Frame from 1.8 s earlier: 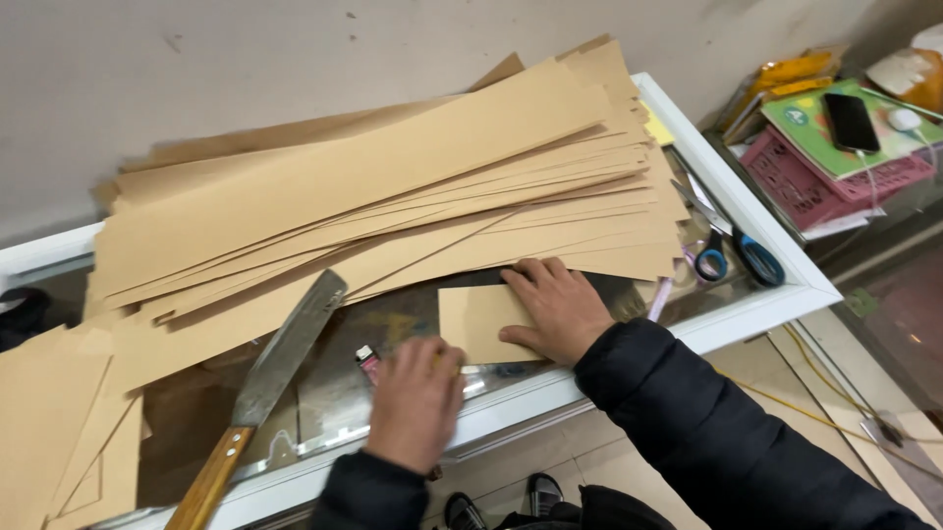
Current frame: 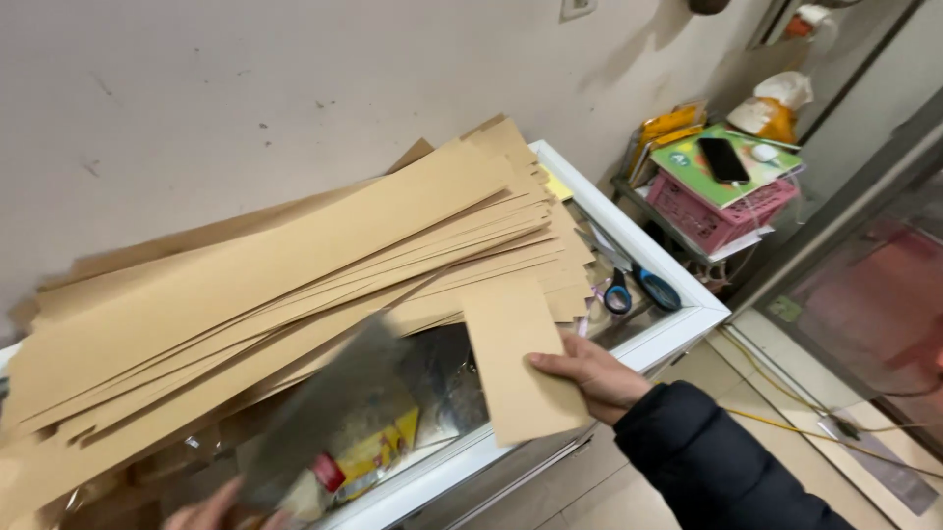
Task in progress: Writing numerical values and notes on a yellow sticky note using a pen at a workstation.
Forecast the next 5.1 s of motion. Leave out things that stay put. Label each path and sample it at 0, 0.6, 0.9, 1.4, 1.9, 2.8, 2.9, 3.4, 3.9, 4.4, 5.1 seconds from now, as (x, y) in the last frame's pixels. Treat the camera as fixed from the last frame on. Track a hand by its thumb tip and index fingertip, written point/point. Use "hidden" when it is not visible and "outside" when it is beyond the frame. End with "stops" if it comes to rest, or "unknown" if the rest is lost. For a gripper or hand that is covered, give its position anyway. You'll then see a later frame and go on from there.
folded brown paper piece: (523, 358) (552, 363) (545, 364) (538, 368) (507, 395) (528, 395) (522, 403) (549, 401) (521, 425) (515, 433) (247, 505)
cleaver with wooden handle: (302, 434) (369, 424) (363, 425) (358, 425) (421, 396) (423, 409) (432, 401) (391, 420) (432, 409) (286, 409) (245, 427)
left hand: (289, 512)/(242, 471) (345, 475)/(316, 438) (341, 475)/(313, 440) (339, 474)/(309, 437) (413, 430)/(381, 399) (409, 452)/(384, 411) (420, 440)/(393, 399) (381, 468)/(352, 417) (411, 453)/(392, 407) (286, 465)/(242, 431) outside/(159, 525)
right hand: (532, 361)/(517, 347) (559, 360)/(555, 373) (554, 361)/(545, 370) (546, 368)/(538, 365) (512, 397)/(504, 395) (538, 398)/(533, 394) (530, 405)/(528, 405) (558, 402)/(549, 400) (528, 427)/(522, 425) (522, 433)/(517, 430) (284, 499)/(276, 504)

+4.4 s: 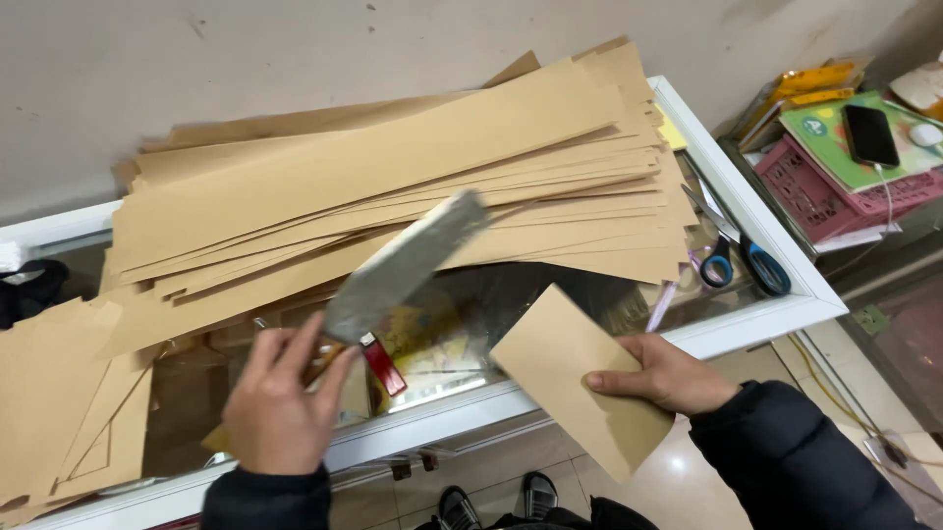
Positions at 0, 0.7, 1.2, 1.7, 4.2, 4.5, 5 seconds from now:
folded brown paper piece: (581, 380) (321, 385) hidden hidden hidden hidden hidden
cleaver with wooden handle: (361, 306) (328, 315) stops
yellow sticky note pad: (672, 134) (672, 134) (672, 134) (672, 134) (581, 266) (636, 295) (675, 266)
blue and white ballpoint pen: hidden hidden hidden hidden (862, 228) (876, 213) (874, 240)
left hand: (356, 359)/(320, 318) (282, 438)/(244, 385) (141, 352)/(111, 336) (517, 257)/(508, 201) (571, 222)/(585, 228) (657, 295)/(623, 255) (695, 261)/(668, 234)
right hand: (591, 381)/(581, 377) (353, 389)/(343, 390) (504, 319)/(486, 316) (845, 148)/(819, 134) (919, 178)/(891, 211) (894, 175)/(899, 210) (905, 210)/(834, 223)

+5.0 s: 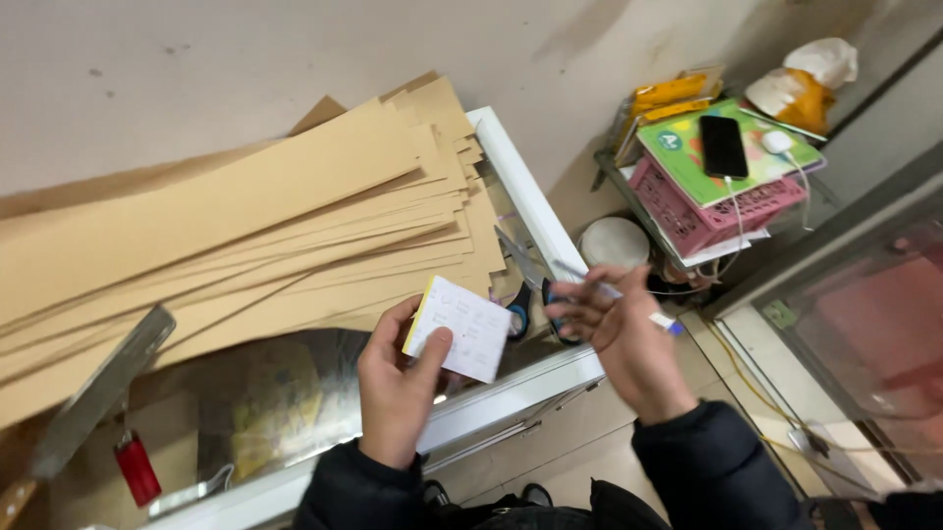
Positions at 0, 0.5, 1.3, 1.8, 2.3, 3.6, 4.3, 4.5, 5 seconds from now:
yellow sticky note pad: (458, 328) (513, 346) (446, 352) (427, 352) stops
blue and white ballpoint pen: (619, 299) (581, 343) (540, 341) (521, 328) (476, 351) (451, 349) stops
left hand: (445, 334)/(429, 303) (480, 401)/(445, 312) (427, 390)/(418, 330) (410, 394)/(408, 372) (497, 407)/(482, 388) (379, 383)/(387, 376) stops
right hand: (638, 268)/(589, 280) (534, 325)/(550, 311) (511, 313)/(504, 322) (483, 309)/(481, 300) (465, 323)/(470, 338) (404, 332)/(413, 342) (410, 332)/(414, 346) (413, 329)/(419, 342) (416, 330)/(421, 342)

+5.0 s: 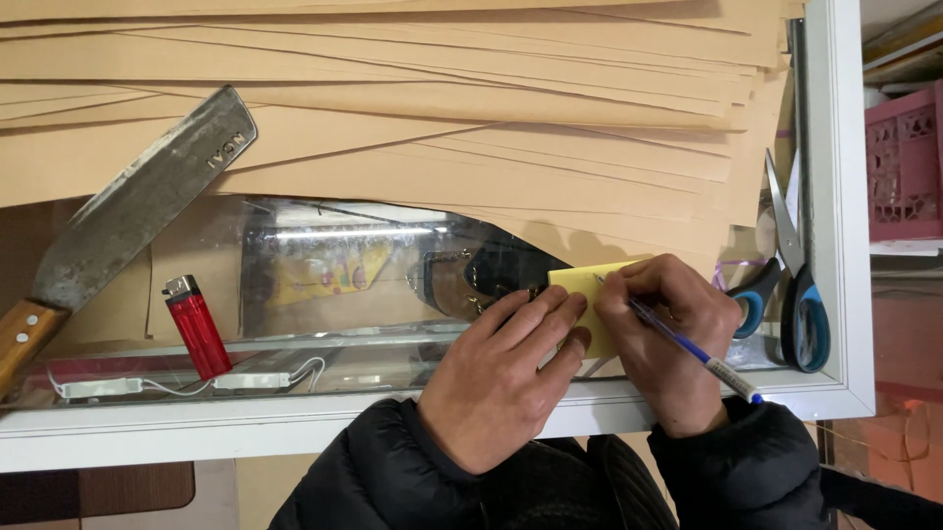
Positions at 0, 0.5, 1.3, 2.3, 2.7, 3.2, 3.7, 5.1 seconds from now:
blue and white ballpoint pen: (682, 340) (694, 341) (711, 336) (739, 334) (717, 343) (711, 338) (711, 336) (719, 339)
right hand: (617, 273)/(624, 298) (631, 273)/(633, 293) (641, 274)/(641, 288) (654, 272)/(666, 289) (650, 278)/(658, 306) (648, 274)/(657, 303) (646, 273)/(657, 303) (656, 276)/(667, 307)

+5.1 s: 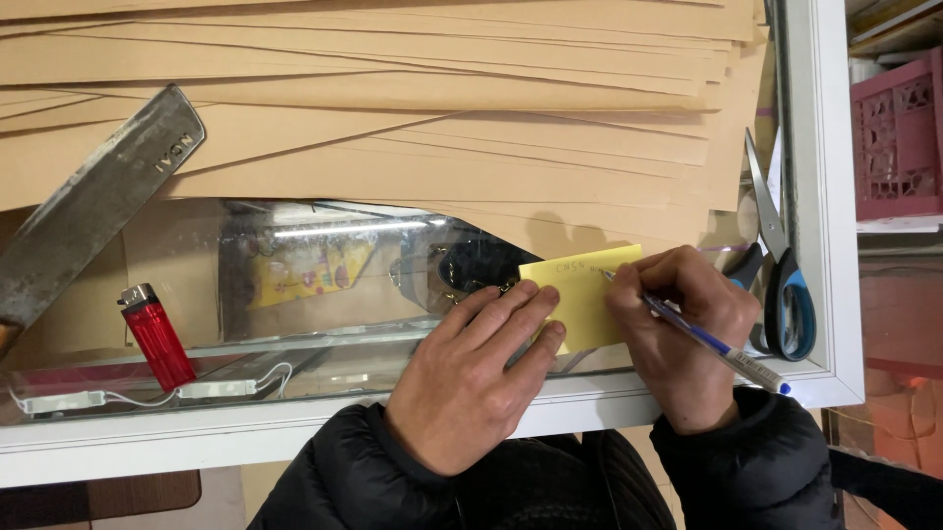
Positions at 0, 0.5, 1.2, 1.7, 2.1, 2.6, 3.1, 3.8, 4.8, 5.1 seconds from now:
yellow sticky note pad: (582, 300) (582, 300) (582, 300) (582, 300) (582, 300) (582, 300) (582, 300) (582, 300) (554, 297) (548, 310)
blue and white ballpoint pen: (695, 331) (696, 331) (707, 329) (711, 329) (710, 329) (712, 330) (716, 331) (711, 327) (741, 335) (704, 325)
left hand: (546, 348)/(557, 329) (545, 347)/(557, 328) (550, 350)/(555, 329) (549, 348)/(556, 330) (551, 349)/(558, 329) (551, 348)/(557, 329) (550, 348)/(558, 328) (550, 346)/(558, 327) (620, 385)/(617, 338) (606, 386)/(601, 358)
right hand: (630, 268)/(642, 300) (640, 270)/(647, 299) (639, 259)/(647, 286) (643, 265)/(652, 295) (644, 265)/(655, 292) (649, 264)/(660, 294) (652, 260)/(663, 294) (645, 258)/(657, 284) (664, 287)/(670, 284) (634, 283)/(640, 298)

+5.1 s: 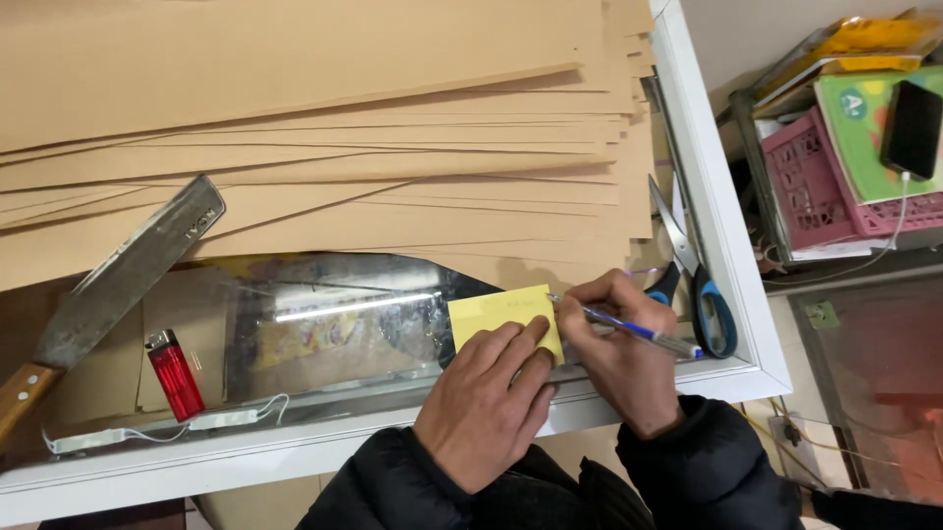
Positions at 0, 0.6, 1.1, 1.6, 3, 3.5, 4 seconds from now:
yellow sticky note pad: (504, 330) (504, 330) (504, 330) (504, 330) (515, 316) (514, 311) (502, 315)
blue and white ballpoint pen: (626, 325) (612, 338) (613, 338) (617, 336) (607, 336) (598, 327) (613, 331)
left hand: (552, 383)/(546, 361) (552, 379)/(538, 362) (552, 377)/(539, 363) (550, 378)/(541, 360) (499, 353)/(477, 284) (499, 363)/(473, 272) (492, 340)/(455, 277)
right hand: (568, 297)/(574, 309) (562, 306)/(563, 316) (566, 307)/(566, 316) (567, 303)/(570, 313) (596, 283)/(583, 254) (582, 287)/(582, 252) (590, 295)/(590, 258)

